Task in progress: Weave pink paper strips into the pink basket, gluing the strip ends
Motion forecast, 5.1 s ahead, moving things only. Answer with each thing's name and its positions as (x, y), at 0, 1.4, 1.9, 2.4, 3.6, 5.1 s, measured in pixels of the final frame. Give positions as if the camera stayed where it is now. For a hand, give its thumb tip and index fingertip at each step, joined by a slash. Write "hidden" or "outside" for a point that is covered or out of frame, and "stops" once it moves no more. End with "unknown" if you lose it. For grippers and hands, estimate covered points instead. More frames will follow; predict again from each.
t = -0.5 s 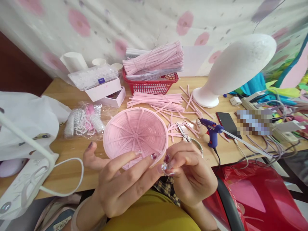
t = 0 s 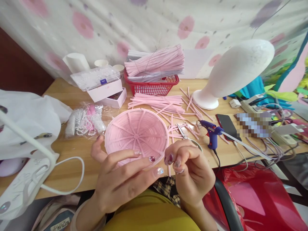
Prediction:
pink woven basket: (136, 138) (136, 138) (139, 143) (140, 146) (154, 138) (154, 135)
right hand: (174, 160)/(171, 165) (200, 146)/(194, 157) (189, 128)/(188, 118) (195, 128)/(181, 129) (163, 144)/(163, 140) (168, 145)/(168, 143)

